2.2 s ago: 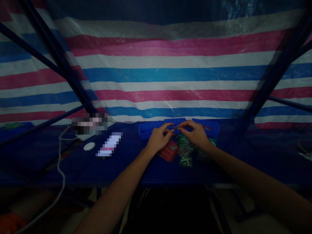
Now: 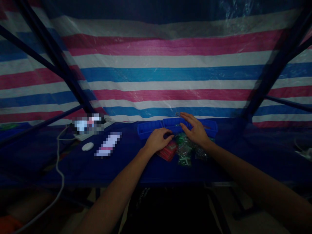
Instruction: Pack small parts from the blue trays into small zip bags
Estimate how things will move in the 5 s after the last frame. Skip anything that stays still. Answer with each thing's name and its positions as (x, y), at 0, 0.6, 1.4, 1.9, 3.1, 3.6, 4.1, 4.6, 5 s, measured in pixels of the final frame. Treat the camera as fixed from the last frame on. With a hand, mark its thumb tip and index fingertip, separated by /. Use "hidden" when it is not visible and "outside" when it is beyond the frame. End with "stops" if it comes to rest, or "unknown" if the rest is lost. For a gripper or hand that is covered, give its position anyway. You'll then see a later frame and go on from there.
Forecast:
tiny clear bag with small part: (175, 133) (170, 125) (172, 129) (174, 131) (175, 131) (175, 130) (176, 129) stops
left hand: (173, 136)/(174, 133) (171, 129)/(168, 117) (159, 127)/(162, 126) (172, 133)/(174, 127) (174, 133)/(176, 135) (173, 132)/(174, 133) (175, 133)/(176, 129) (171, 130)/(173, 130) (168, 128)/(170, 127)
right hand: (182, 124)/(179, 115) (176, 132)/(172, 123) (176, 140)/(172, 139) (177, 132)/(175, 130) (176, 132)/(177, 127) (176, 130)/(177, 125) (177, 130)/(178, 126) (177, 129)/(177, 123) (178, 128)/(177, 123)

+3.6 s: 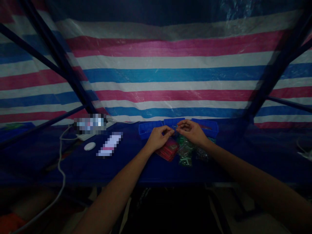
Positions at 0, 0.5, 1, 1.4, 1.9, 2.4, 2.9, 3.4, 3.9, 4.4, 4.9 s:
small red zip bag: hidden hidden hidden hidden (167, 142) (167, 142) (171, 131) (174, 128) (172, 131) (172, 129) (171, 124)
left hand: (174, 132)/(175, 133) (176, 134)/(177, 130) (172, 130)/(174, 130) (169, 128)/(171, 127) (153, 127)/(159, 125) (160, 128)/(166, 126) (171, 135)/(173, 129) (172, 133)/(172, 129) (170, 131)/(171, 125) (168, 128)/(167, 122) (171, 130)/(174, 126)
right hand: (177, 130)/(178, 125) (177, 131)/(178, 126) (178, 129)/(178, 123) (178, 128)/(178, 124) (176, 140)/(174, 138) (175, 148)/(170, 149) (178, 133)/(175, 130) (180, 128)/(182, 122) (177, 130)/(177, 123) (177, 128)/(178, 126) (178, 127)/(179, 122)

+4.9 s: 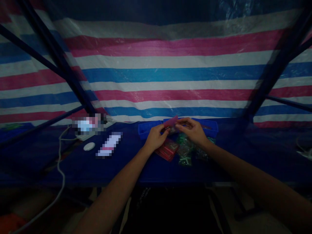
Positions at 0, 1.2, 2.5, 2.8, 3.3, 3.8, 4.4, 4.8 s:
small red zip bag: (171, 124) (197, 117) hidden hidden (202, 125) stops
tiny clear bag with small part: hidden hidden (183, 131) (182, 125) (175, 130) (175, 132) (176, 137) (176, 137)
left hand: (170, 130)/(173, 126) (170, 128)/(168, 119) (172, 131)/(173, 127) (174, 133)/(175, 129) (174, 133)/(176, 133) (172, 136)/(174, 135) (175, 140)/(175, 138) (174, 140)/(176, 138)
right hand: (178, 127)/(178, 122) (196, 114)/(200, 108) (184, 135)/(182, 132) (184, 125)/(184, 122) (176, 131)/(175, 125) (176, 134)/(175, 127) (178, 139)/(176, 132) (179, 140)/(175, 134)

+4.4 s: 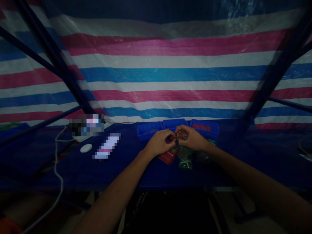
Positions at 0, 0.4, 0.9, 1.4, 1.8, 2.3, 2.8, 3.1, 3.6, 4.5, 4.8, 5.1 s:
small red zip bag: hidden hidden hidden hidden hidden hidden (169, 148) (169, 148) (169, 148) (170, 147) (169, 144) (172, 136)
tiny clear bag with small part: (176, 139) (176, 138) (174, 136) (174, 133) (175, 133) (176, 132) (175, 133) (176, 131) (179, 127) hidden hidden hidden
left hand: (175, 142)/(176, 139) (174, 142)/(176, 139) (174, 139)/(175, 138) (174, 136)/(177, 136) (174, 136)/(175, 135) (174, 135)/(176, 135) (172, 136)/(173, 136) (174, 134)/(175, 134) (159, 128)/(160, 127) (167, 133)/(172, 133) (169, 132)/(173, 131) (173, 137)/(175, 128)
right hand: (178, 141)/(176, 134) (179, 142)/(175, 136) (177, 137)/(175, 134) (177, 133)/(176, 131) (177, 134)/(176, 131) (178, 132)/(178, 127) (177, 133)/(177, 128) (177, 133)/(176, 126) (181, 129)/(179, 124) (173, 157)/(169, 144) (175, 144)/(171, 142) (179, 133)/(177, 137)

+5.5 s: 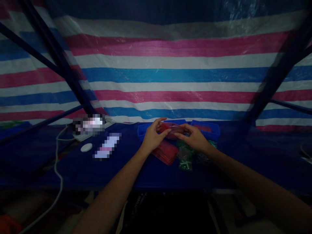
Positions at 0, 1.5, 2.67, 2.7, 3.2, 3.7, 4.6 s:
small red zip bag: (171, 129) (173, 129) (175, 129) (175, 129) (176, 127) (178, 124) (206, 118)
left hand: (171, 130)/(167, 119) (176, 134)/(175, 130) (175, 134)/(172, 122) (175, 134)/(172, 122) (175, 135)/(172, 123) (172, 131)/(166, 119) (168, 127)/(165, 120)
right hand: (176, 134)/(176, 130) (178, 132)/(175, 131) (180, 129)/(181, 129) (180, 129)/(181, 129) (181, 128)/(182, 122) (181, 128)/(178, 123) (205, 119)/(203, 113)

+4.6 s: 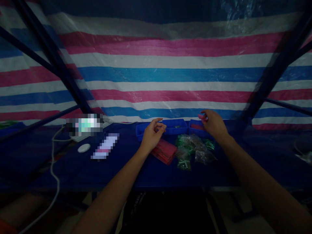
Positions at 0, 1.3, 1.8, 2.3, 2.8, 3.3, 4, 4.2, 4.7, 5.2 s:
small red zip bag: (204, 118) (202, 128) stops
tiny clear bag with small part: hidden (178, 131) (172, 131) (174, 131) (172, 130) (173, 133) (172, 126) (174, 131) stops
left hand: (166, 126)/(164, 120) (174, 137)/(176, 131) (175, 136)/(175, 122) (173, 133)/(171, 124) (172, 131)/(174, 129) (175, 135)/(172, 126) (171, 131)/(170, 123) (173, 134)/(172, 122) (171, 131)/(173, 129) (173, 133)/(171, 129)
right hand: (203, 119)/(201, 112) (181, 131)/(180, 132) (175, 133)/(170, 130) (177, 133)/(175, 130) (174, 139)/(172, 134) (176, 134)/(174, 129) (177, 132)/(176, 127) (177, 132)/(177, 126) (175, 136)/(173, 133) (176, 133)/(176, 129)

